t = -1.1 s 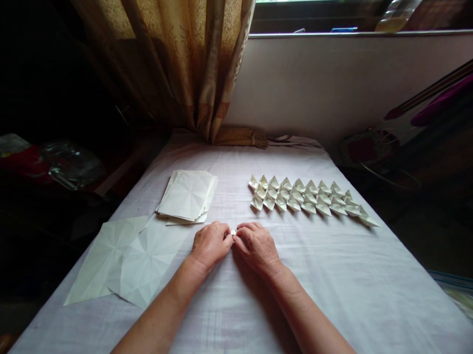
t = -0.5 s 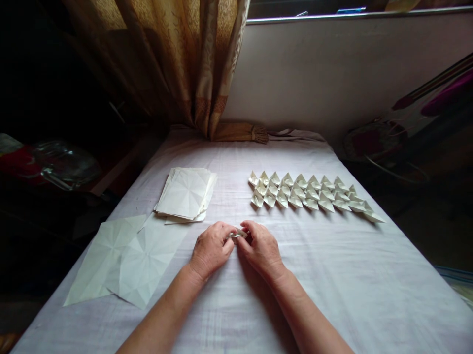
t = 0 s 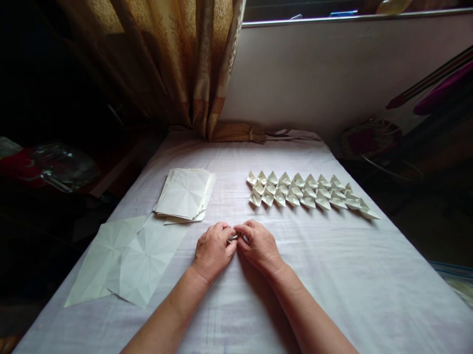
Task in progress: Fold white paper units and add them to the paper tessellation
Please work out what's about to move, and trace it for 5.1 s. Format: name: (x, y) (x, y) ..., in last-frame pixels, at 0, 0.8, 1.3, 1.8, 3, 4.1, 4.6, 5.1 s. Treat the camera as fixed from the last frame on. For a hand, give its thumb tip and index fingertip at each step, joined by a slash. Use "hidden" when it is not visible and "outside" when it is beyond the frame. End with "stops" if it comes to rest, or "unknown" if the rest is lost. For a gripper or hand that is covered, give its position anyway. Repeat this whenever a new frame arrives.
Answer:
left hand: (231, 241)/(235, 236) (228, 240)/(230, 230) (228, 240)/(234, 237) (229, 235)/(232, 234) (228, 237)/(228, 239) (228, 228)/(223, 230) (229, 227)/(224, 229) (232, 249)/(238, 232)
right hand: (241, 237)/(233, 230) (240, 236)/(237, 237) (238, 237)/(237, 238) (240, 243)/(236, 227) (234, 237)/(235, 241) (238, 228)/(237, 231) stops

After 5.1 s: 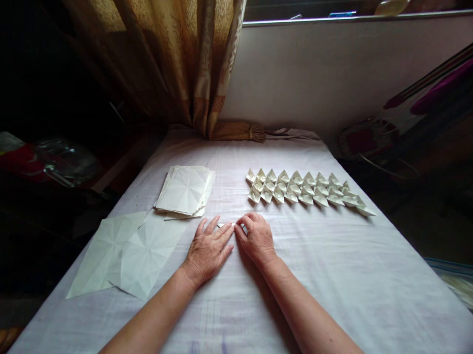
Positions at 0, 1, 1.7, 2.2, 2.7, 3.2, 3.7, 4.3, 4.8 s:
small folded white paper boat unit: (231, 226) (233, 228) (232, 223) (231, 219) (231, 221) (226, 217) (228, 224) stops
left hand: (231, 244)/(237, 228) (219, 241)/(227, 233) (225, 225)/(229, 225) (227, 219)/(229, 217) (229, 222)/(229, 220) (222, 220)/(226, 218) (222, 222)/(226, 215) (224, 225)/(229, 213) (224, 225)/(228, 225)
right hand: (237, 225)/(237, 227) (243, 246)/(239, 228) (237, 221)/(233, 219) (238, 217)/(236, 219) (234, 221)/(233, 224) (234, 217)/(233, 218) (232, 220)/(227, 220) (236, 223)/(233, 225) (234, 221)/(235, 226)

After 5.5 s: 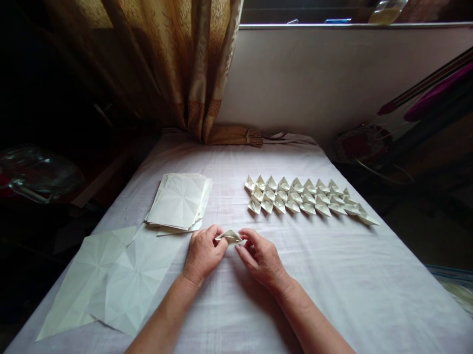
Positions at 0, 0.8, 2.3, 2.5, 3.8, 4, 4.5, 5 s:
left hand: (223, 238)/(222, 241) (221, 244)/(228, 230) (228, 240)/(226, 245) (226, 240)/(225, 245) (228, 244)/(233, 239) (230, 246)/(232, 246) stops
right hand: (240, 246)/(237, 236) (237, 239)/(234, 240) (242, 239)/(242, 244) (243, 238)/(243, 244) (238, 236)/(236, 238) (237, 235)/(237, 240) (240, 233)/(240, 240) (244, 248)/(241, 243)

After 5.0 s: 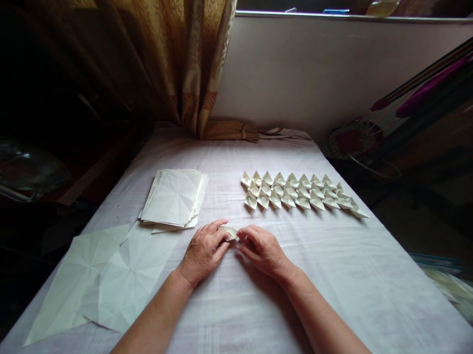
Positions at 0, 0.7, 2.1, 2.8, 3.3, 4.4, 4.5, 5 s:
small folded white paper boat unit: (231, 234) (246, 220) (348, 215) stops
left hand: (225, 243)/(228, 243) (221, 235)/(226, 222) (222, 235)/(228, 230) (222, 235)/(228, 230) (222, 234)/(228, 230) (182, 226)/(178, 217) (182, 226)/(178, 217) (179, 223)/(180, 221)
right hand: (241, 244)/(238, 239) (254, 231)/(249, 232) (354, 222)/(350, 217) (352, 221)/(348, 216) (349, 221)/(348, 213) (241, 234)/(236, 234) stops

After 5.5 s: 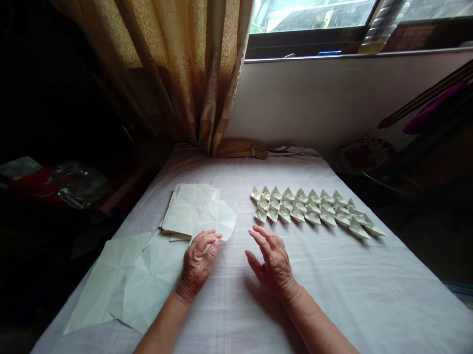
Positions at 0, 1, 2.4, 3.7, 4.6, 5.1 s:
creased white paper sheet: (214, 218) (256, 247) (255, 247) (250, 267) (262, 270) (261, 265)
left hand: (215, 243)/(220, 243) (236, 259)/(235, 271) (235, 260)/(238, 260) (218, 265)/(218, 270) (250, 282)/(257, 284) (235, 273)/(246, 274)
right hand: (251, 248)/(249, 231) (255, 265)/(253, 270) (254, 265)/(253, 270) unknown

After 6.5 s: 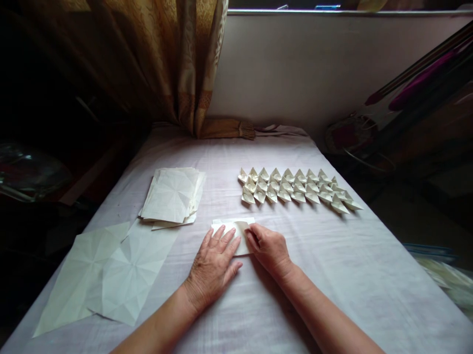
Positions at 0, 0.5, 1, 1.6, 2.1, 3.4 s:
left hand: (239, 262)/(242, 241) (221, 248)/(216, 225) (222, 258)/(225, 247) (244, 280)/(246, 249) stops
right hand: (251, 231)/(251, 239) (253, 230)/(253, 236) (253, 236)/(254, 244) (251, 234)/(253, 243) (251, 234)/(252, 242) (254, 248)/(252, 231)

